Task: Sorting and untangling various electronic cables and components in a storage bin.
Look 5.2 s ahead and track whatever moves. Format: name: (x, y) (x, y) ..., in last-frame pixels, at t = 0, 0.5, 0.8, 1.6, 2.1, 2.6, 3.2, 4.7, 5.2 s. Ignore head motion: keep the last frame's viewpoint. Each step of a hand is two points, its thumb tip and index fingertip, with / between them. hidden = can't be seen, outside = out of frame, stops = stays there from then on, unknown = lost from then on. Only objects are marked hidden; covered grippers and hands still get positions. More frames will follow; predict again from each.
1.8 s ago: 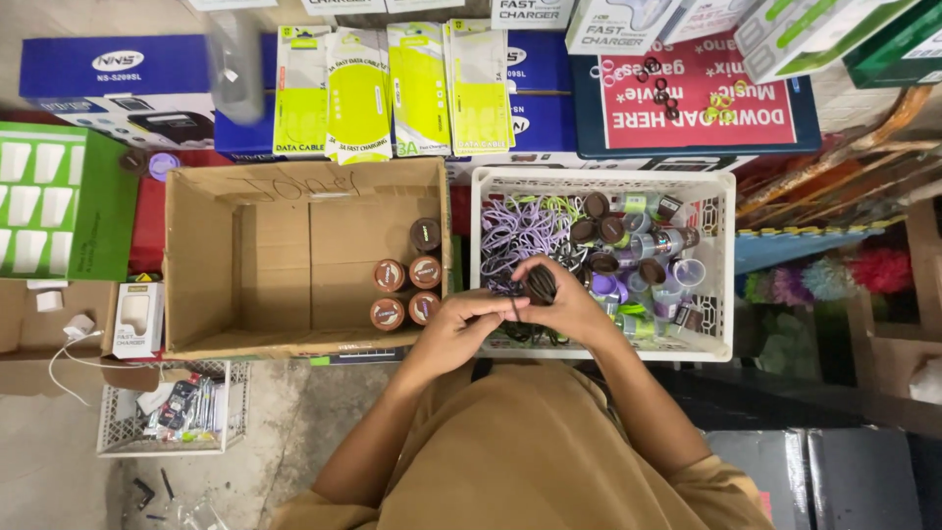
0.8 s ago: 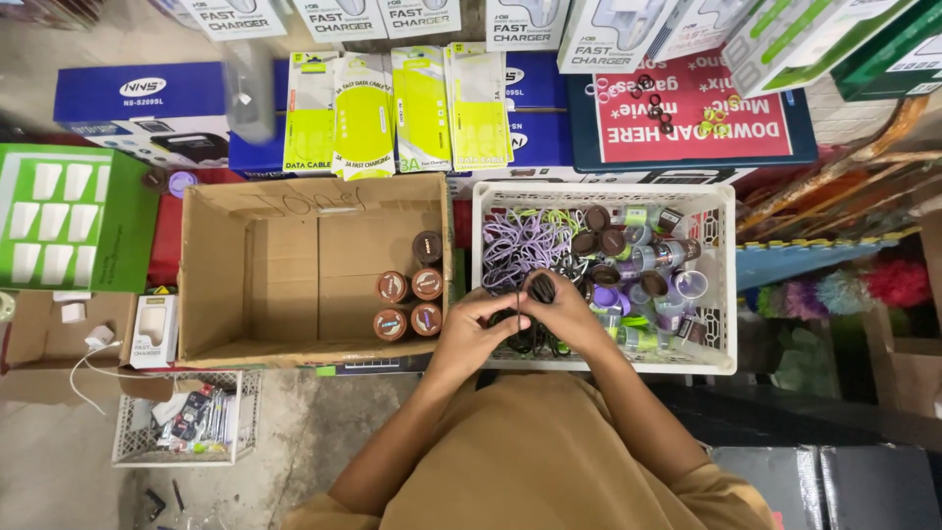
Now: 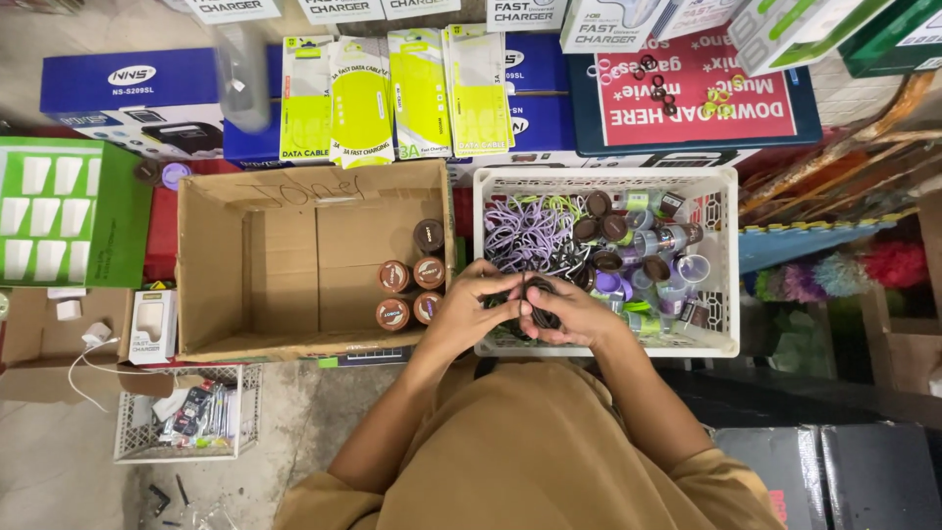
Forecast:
black cable: (540, 302) (540, 317) (542, 324) (523, 289) (516, 288) (517, 291) (515, 293) (516, 292) (509, 296)
left hand: (526, 309)/(527, 274) (523, 329)/(531, 293) (529, 341)/(539, 307) (510, 300)/(516, 274) (506, 300)/(510, 274) (505, 294)/(510, 269) (509, 301)/(513, 274) (509, 303)/(497, 301) (508, 306)/(511, 288)
right hand: (532, 288)/(517, 299) (534, 315)/(532, 329) (537, 324)/(530, 337) (536, 288)/(520, 288) (533, 284)/(517, 280) (534, 282)/(527, 278) (530, 289)/(527, 285) (532, 291)/(526, 290) (519, 302)/(518, 298)

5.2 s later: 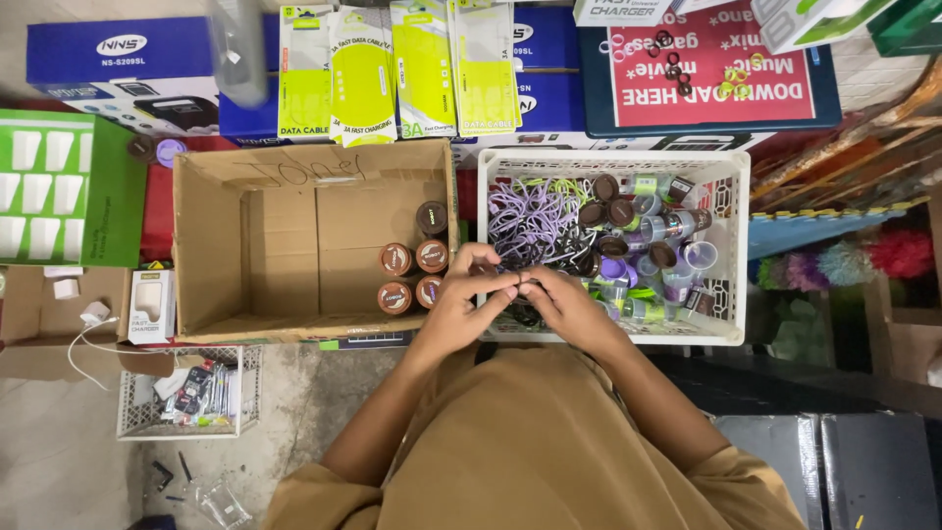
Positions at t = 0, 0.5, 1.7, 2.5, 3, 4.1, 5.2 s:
black cable: (515, 283) (518, 288) (515, 294) (522, 283) (518, 278) (488, 269) (454, 274)
left hand: (514, 293)/(517, 274) (515, 304)/(516, 274) (496, 283)/(505, 273) (517, 303)/(507, 252) (513, 296)/(511, 261) (476, 275)/(475, 262) (441, 281)/(443, 263)
right hand: (525, 289)/(523, 285) (530, 278)/(516, 285) (523, 300)/(515, 293) (545, 267)/(535, 281) (536, 291)/(532, 261) (501, 290)/(500, 253) (469, 278)/(470, 261)

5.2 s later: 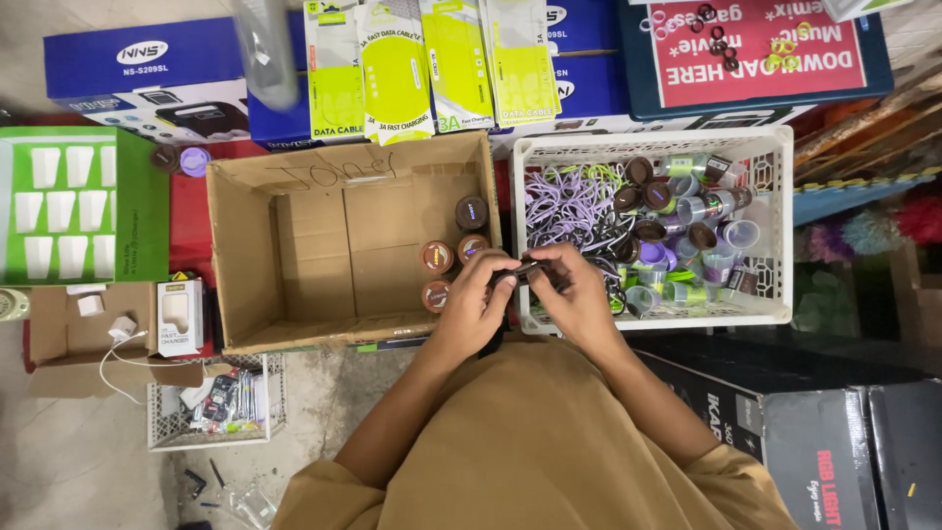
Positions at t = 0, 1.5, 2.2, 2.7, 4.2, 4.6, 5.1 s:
black cable: (523, 271) (568, 269) (590, 262) (610, 258) (685, 273) (686, 265) (709, 240)
left hand: (514, 279)/(516, 261) (551, 267)/(554, 255) (570, 264)/(568, 244) (597, 266)/(586, 244) (695, 283)/(685, 256) (702, 271)/(690, 248) (728, 249)/(715, 226)
right hand: (534, 273)/(533, 256) (580, 268)/(569, 253) (606, 277)/(610, 244) (628, 275)/(629, 234) (691, 276)/(680, 260) (692, 268)/(684, 259) (720, 246)/(716, 228)

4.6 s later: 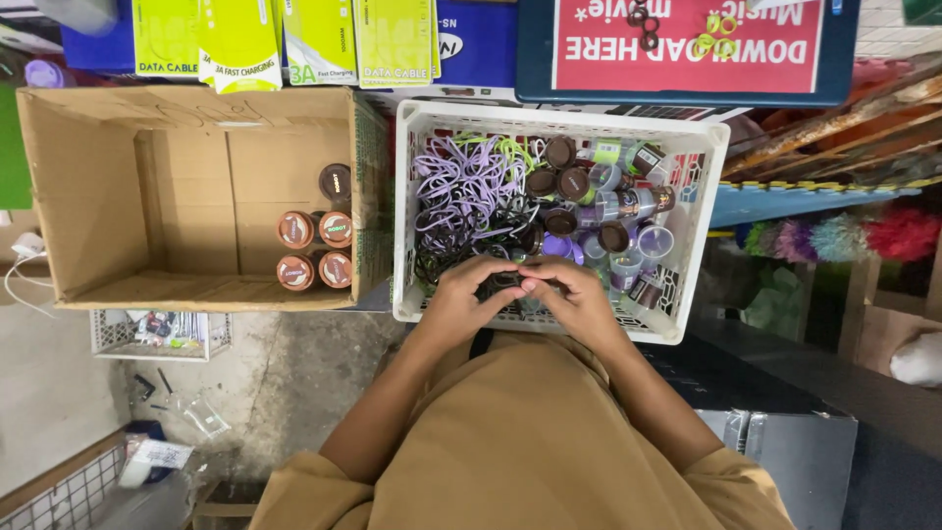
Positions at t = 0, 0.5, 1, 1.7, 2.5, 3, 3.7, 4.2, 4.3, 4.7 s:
black cable: (515, 281) (560, 254) (639, 257) (613, 235) (489, 262) (516, 236) (531, 217) (552, 228) hidden hidden
clear plastic jar with dark label: (627, 203) (627, 203) (629, 192) (546, 223) (493, 262) (517, 237) (529, 223) (546, 233) (543, 236) (499, 261)
dark brown round lid: (573, 184) (573, 184) (573, 184) (573, 184) (573, 184) (573, 184) (586, 180) (567, 215) (551, 226) (505, 242)
left hand: (520, 293)/(513, 266) (569, 268)/(564, 240) (619, 204)/(614, 198) (569, 238)/(550, 200) (507, 280)/(488, 231) (532, 259)/(515, 208) (547, 231)/(543, 204) (563, 252)/(542, 199) (560, 259)/(542, 202) (500, 263)/(492, 218)
right hand: (530, 284)/(525, 272) (575, 260)/(577, 240) (650, 263)/(658, 247) (620, 250)/(631, 225) (509, 281)/(504, 251) (593, 181)/(594, 158) (574, 196)/(588, 155) (573, 230)/(567, 199) (565, 238)/(558, 207) (485, 316)/(496, 225)

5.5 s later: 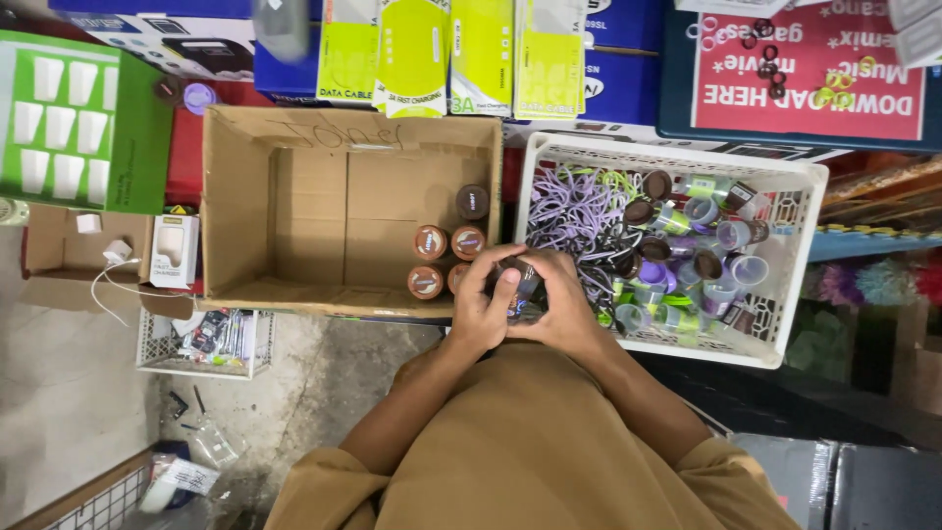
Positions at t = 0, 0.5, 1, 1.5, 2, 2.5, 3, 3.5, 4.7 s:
clear plastic jar with dark label: (515, 290) (428, 217) (411, 193) (428, 203) (430, 208) (441, 211) stops
dark brown round lid: (517, 272) (429, 202) (413, 188) (430, 199) (432, 205) (441, 209) stops
black cable: hidden hidden hidden hidden hidden hidden (579, 289) (607, 299) (634, 309)
left hand: (515, 271)/(519, 249) (414, 213)/(421, 163) (409, 201)/(412, 167) (426, 210)/(434, 178) (422, 211)/(434, 186) (422, 186)/(422, 161) (515, 236)/(513, 208) (571, 274)/(560, 242) (653, 334)/(643, 286)
right hand: (501, 321)/(523, 254) (438, 249)/(422, 190) (442, 214)/(466, 164) (442, 221)/(462, 179) (446, 222)/(464, 182) (499, 239)/(504, 225) (595, 275)/(598, 269) (612, 310)/(610, 291) (655, 295)/(630, 288)

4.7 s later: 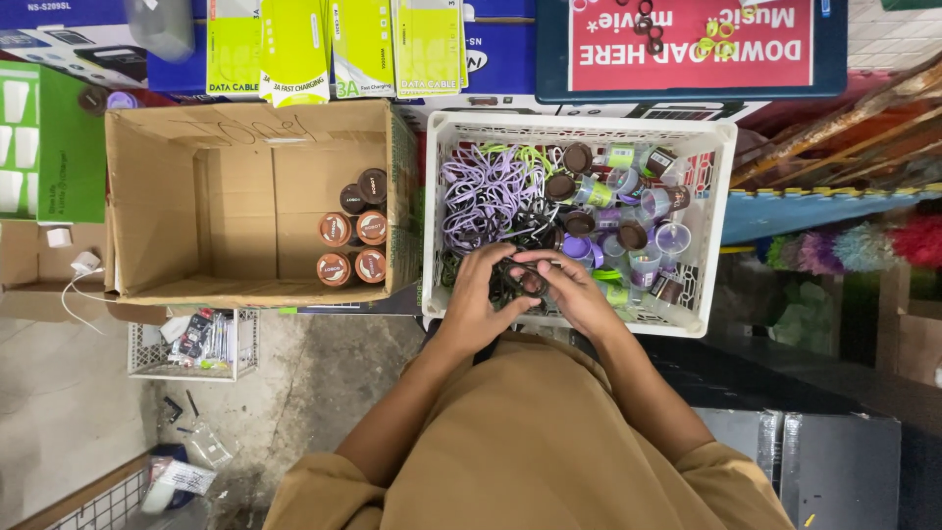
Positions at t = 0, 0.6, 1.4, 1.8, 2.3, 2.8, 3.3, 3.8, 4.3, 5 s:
black cable: (518, 278) (512, 278) (511, 258) (505, 266) (472, 283) (364, 259) (279, 247) (384, 237) (367, 233) (314, 227)
left hand: (532, 301)/(513, 253) (517, 288)/(515, 263) (510, 276)/(505, 230) (508, 282)/(506, 283) (439, 286)/(440, 301) (199, 286)/(255, 293) (52, 247)/(115, 270) (370, 240)/(347, 236) (378, 247)/(369, 237) (283, 219)/(290, 238)
right hand: (541, 264)/(519, 259) (531, 276)/(525, 265) (519, 276)/(518, 238) (523, 286)/(519, 243) (506, 278)/(501, 268) (478, 259)/(481, 252) (459, 247)/(463, 241) (456, 237)/(463, 227) (387, 254)/(387, 242) (348, 244)/(353, 227)

